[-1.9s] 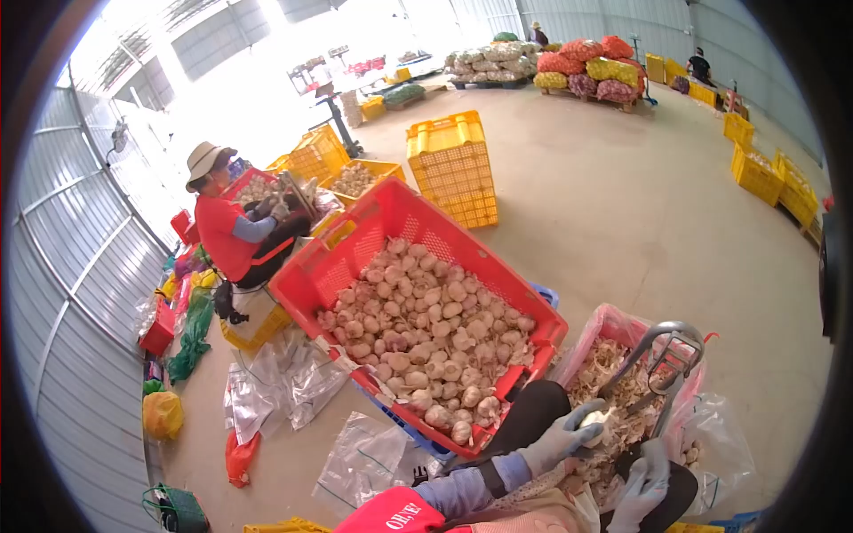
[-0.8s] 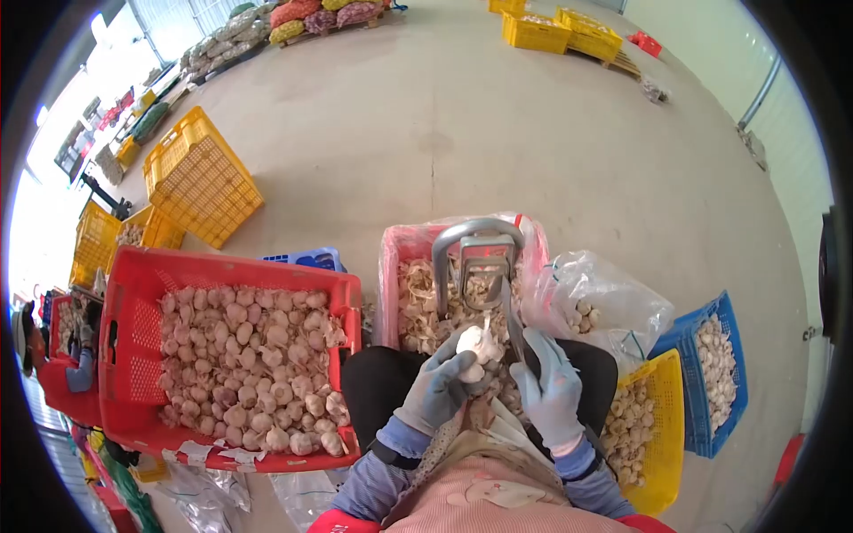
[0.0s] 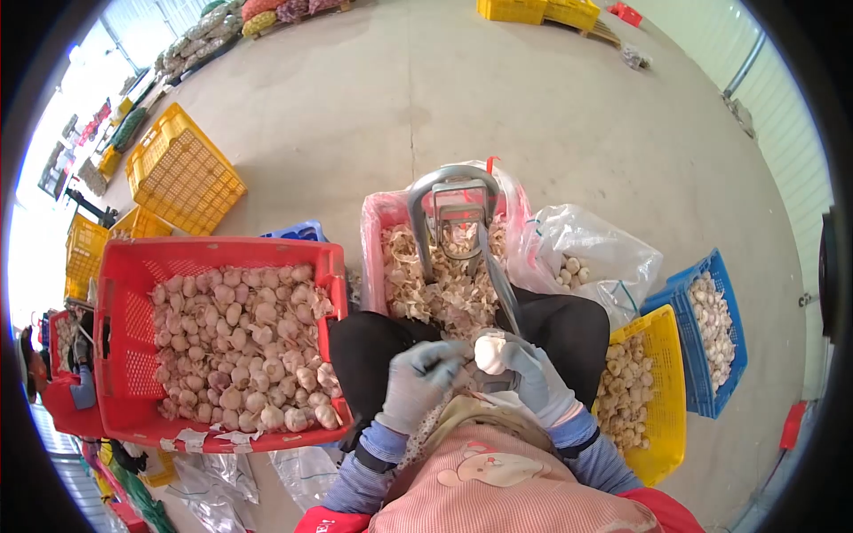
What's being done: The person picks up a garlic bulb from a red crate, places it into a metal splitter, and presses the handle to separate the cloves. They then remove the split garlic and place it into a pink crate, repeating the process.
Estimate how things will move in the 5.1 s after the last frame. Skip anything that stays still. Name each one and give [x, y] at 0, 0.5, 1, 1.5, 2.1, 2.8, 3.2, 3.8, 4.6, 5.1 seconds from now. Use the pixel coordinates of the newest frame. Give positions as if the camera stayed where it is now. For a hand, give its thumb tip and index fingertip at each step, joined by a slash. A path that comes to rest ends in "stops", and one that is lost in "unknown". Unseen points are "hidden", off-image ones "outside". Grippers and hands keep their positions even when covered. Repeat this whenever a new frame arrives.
white garlic bulb: [492, 353] [498, 361] [588, 266] [538, 338] hidden hidden hidden hidden hidden hidden
white garlic bulb: hidden hidden hidden hidden hidden [397, 305] [462, 280] [465, 277] [452, 295] [459, 274]
left hand: [456, 359]/[461, 342] [459, 351]/[461, 346] [308, 322]/[310, 305] [512, 358]/[517, 330] [268, 308]/[253, 304] [406, 330]/[387, 280] [465, 294]/[456, 267] [463, 286]/[465, 271] [423, 277]/[459, 274] [446, 273]/[458, 265]
right hand: [506, 347]/[486, 338] [503, 378]/[500, 323] [592, 266]/[589, 250] [558, 333]/[529, 322] [618, 322]/[614, 310] [500, 321]/[499, 314] [504, 329]/[504, 324] [508, 334]/[511, 321] [523, 331]/[513, 319] [502, 323]/[513, 307]

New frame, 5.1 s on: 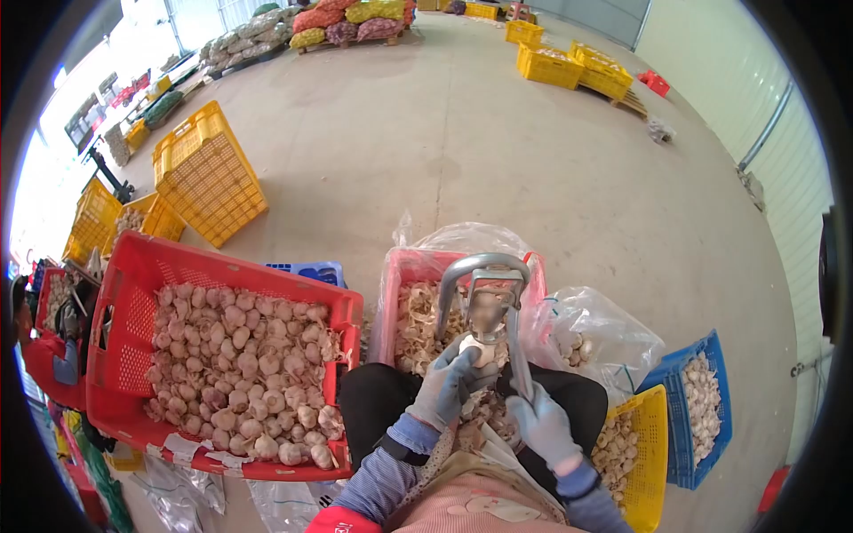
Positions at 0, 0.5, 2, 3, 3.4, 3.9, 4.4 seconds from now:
white garlic bulb: [481, 350] [520, 409] hidden hidden hidden hidden hidden
white garlic bulb: hidden hidden [453, 380] [482, 409] [502, 408] [485, 366] [485, 354]
left hand: [470, 348]/[480, 341] [494, 397]/[505, 403] [463, 398]/[453, 362] [478, 398]/[482, 393] [470, 397]/[478, 385] [479, 380]/[478, 346] [487, 367]/[477, 337]
right hand: [513, 399]/[524, 384] [514, 419]/[531, 384] [543, 404]/[534, 383] [477, 426]/[494, 390] [494, 423]/[502, 390] [515, 395]/[514, 388] [515, 399]/[519, 387]

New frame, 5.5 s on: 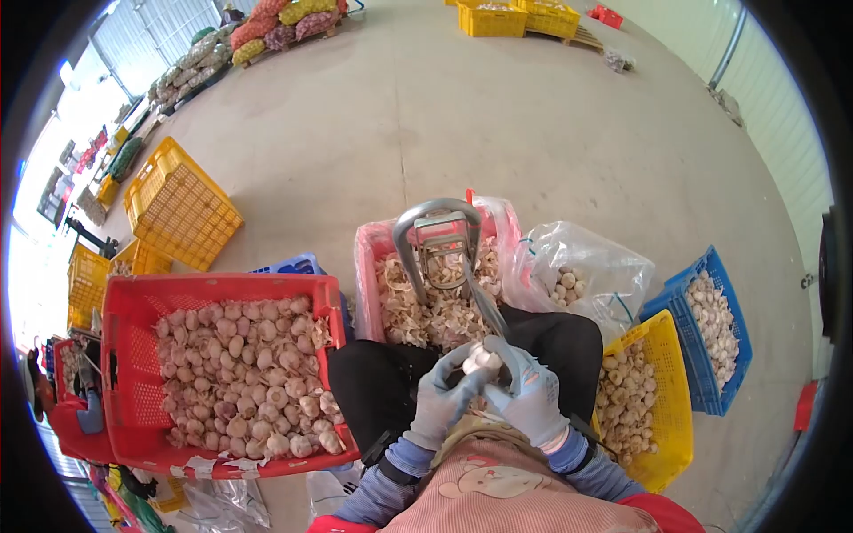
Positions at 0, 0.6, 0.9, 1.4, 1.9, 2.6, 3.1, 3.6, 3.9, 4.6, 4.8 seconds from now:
white garlic bulb: [481, 361] [581, 282] hidden hidden hidden hidden hidden hidden hidden hidden hidden
white garlic bulb: hidden hidden hidden hidden hidden [292, 336] [440, 311] [447, 302] [447, 309] [571, 373] [629, 366]
left hand: [475, 363]/[477, 350] [467, 373]/[475, 359] [591, 530]/[641, 471] outside/[645, 531] [282, 325]/[285, 313] [298, 342]/[284, 311] [454, 323]/[414, 287] [461, 309]/[423, 279] [462, 316]/[442, 292] [433, 396]/[426, 364] [275, 350]/[272, 345]
right hand: [478, 385]/[490, 343] [572, 295]/[589, 268] [557, 332]/[567, 311] [550, 336]/[555, 324] [550, 333]/[551, 321] [490, 340]/[506, 301] [498, 358]/[497, 353] [496, 356]/[498, 346] [489, 335]/[502, 313] [588, 365]/[574, 349] [654, 357]/[657, 345]

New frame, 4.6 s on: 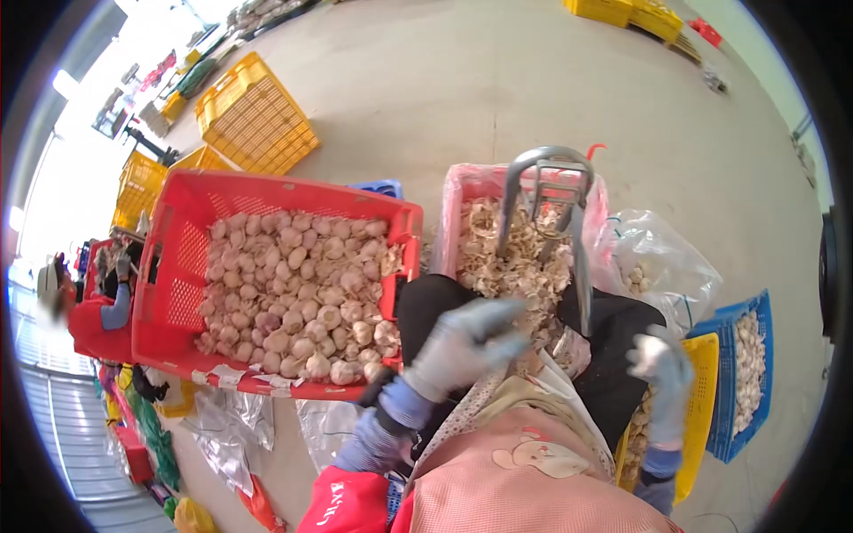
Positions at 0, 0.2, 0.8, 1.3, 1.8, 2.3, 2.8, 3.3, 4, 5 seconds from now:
white garlic bulb: [645, 353] [684, 369] hidden hidden hidden hidden hidden hidden hidden hidden
white garlic bulb: hidden hidden [368, 252] [535, 262] [545, 258] [543, 251] [567, 313] [549, 324] [542, 254] hidden
left hand: [520, 341]/[519, 307] [344, 267]/[341, 262] [360, 261]/[357, 230] [543, 277]/[528, 245] [557, 268]/[538, 248] [556, 258]/[539, 238] [543, 297]/[545, 305] [553, 338]/[550, 306] [550, 267]/[537, 242] [415, 253]/[414, 234]
right hand: [663, 349]/[652, 331] [709, 366]/[712, 356] [566, 301]/[577, 283] [581, 324]/[580, 322] [587, 326]/[586, 316] [567, 297]/[584, 284] [572, 317]/[563, 306] [554, 342]/[545, 324] [609, 274]/[589, 281] [566, 281]/[577, 268]

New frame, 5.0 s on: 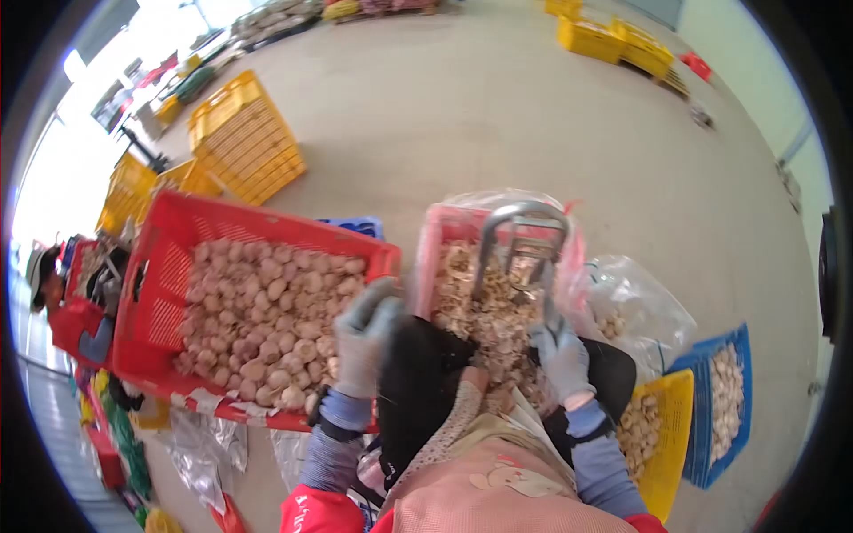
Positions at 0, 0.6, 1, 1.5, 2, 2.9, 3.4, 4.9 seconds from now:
metal garlic splitter with lever handle: [530, 251] [548, 262] [542, 256] [531, 250] stops
white garlic bulb: hidden hidden [344, 284] [506, 312] [513, 335] [547, 372] [513, 352] [518, 351]
left hand: [389, 302]/[389, 283] [325, 293]/[310, 274] [340, 299]/[340, 266] [496, 322]/[491, 282] [498, 344]/[516, 310] [496, 344]/[499, 339] [515, 367]/[517, 327] [521, 358]/[528, 345]
right hand: [536, 330]/[549, 316] [542, 333]/[551, 325] [538, 332]/[550, 323] [587, 342]/[558, 341] [548, 355]/[566, 325] [537, 386]/[552, 357] [545, 340]/[561, 317] [537, 372]/[556, 331]

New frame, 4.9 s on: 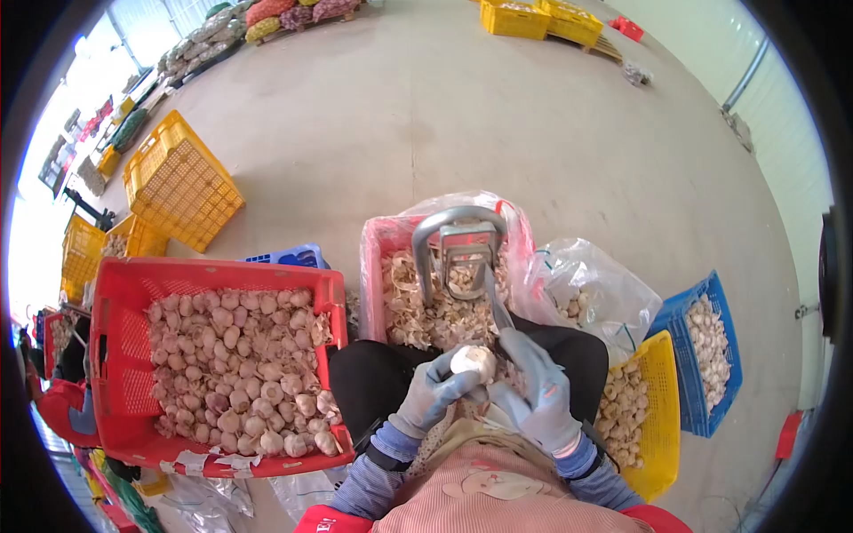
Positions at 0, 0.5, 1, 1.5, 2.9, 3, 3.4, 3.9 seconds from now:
metal garlic splitter with lever handle: [467, 255] [467, 255] [482, 258] [484, 257] [474, 258] stops
white garlic bulb: [473, 364] [594, 302] hidden hidden hidden hidden hidden hidden
white garlic bulb: hidden hidden hidden hidden hidden [250, 331] [442, 359] [462, 317]
left hand: [477, 372]/[484, 354] [379, 351]/[381, 331] [226, 320]/[208, 309] [222, 328]/[229, 315] [240, 333]/[232, 321] [236, 337]/[239, 319] [447, 386]/[429, 333] [471, 338]/[447, 304]
right hand: [496, 384]/[507, 340] [604, 311]/[607, 293] [501, 343]/[521, 315] [496, 341]/[514, 314] [625, 361]/[638, 344] [572, 357]/[589, 330] [504, 366]/[507, 348] [505, 372]/[504, 357]

